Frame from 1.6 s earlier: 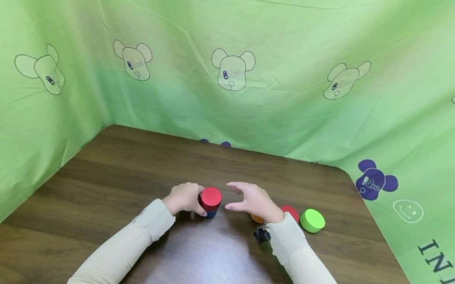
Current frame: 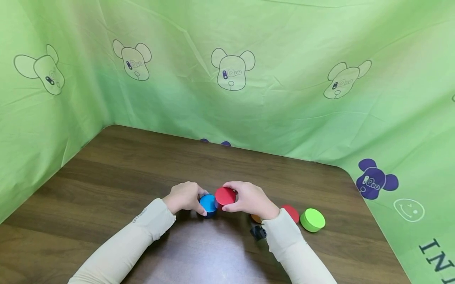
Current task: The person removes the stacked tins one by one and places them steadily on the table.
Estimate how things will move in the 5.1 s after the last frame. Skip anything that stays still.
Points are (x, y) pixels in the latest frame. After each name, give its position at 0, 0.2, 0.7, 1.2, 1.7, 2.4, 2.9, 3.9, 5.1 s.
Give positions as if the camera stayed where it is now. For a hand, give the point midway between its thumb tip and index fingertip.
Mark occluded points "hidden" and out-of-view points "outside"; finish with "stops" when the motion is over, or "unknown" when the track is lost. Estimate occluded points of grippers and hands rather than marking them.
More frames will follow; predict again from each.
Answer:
red round tin: (225, 196) (228, 197) (246, 185) (259, 186) (277, 186) (305, 196) (327, 206) (342, 218) (338, 226)
right hand: (235, 199) (238, 199) (256, 184) (271, 185) (289, 186) (318, 198) (340, 207) (356, 217) (352, 224)

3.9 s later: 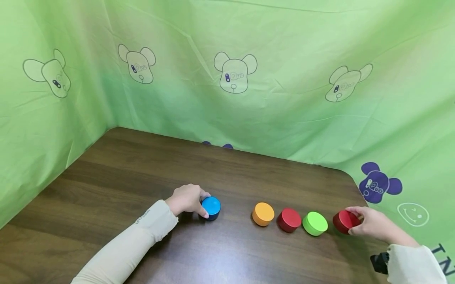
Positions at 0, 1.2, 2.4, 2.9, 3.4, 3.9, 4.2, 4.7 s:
blue round tin: (210, 208) (210, 208) (212, 207) (216, 203) (234, 198) (241, 204) (240, 206) (239, 208)
left hand: (222, 207) (222, 207) (222, 207) (228, 204) (242, 202) (247, 206) (247, 209) (247, 210)

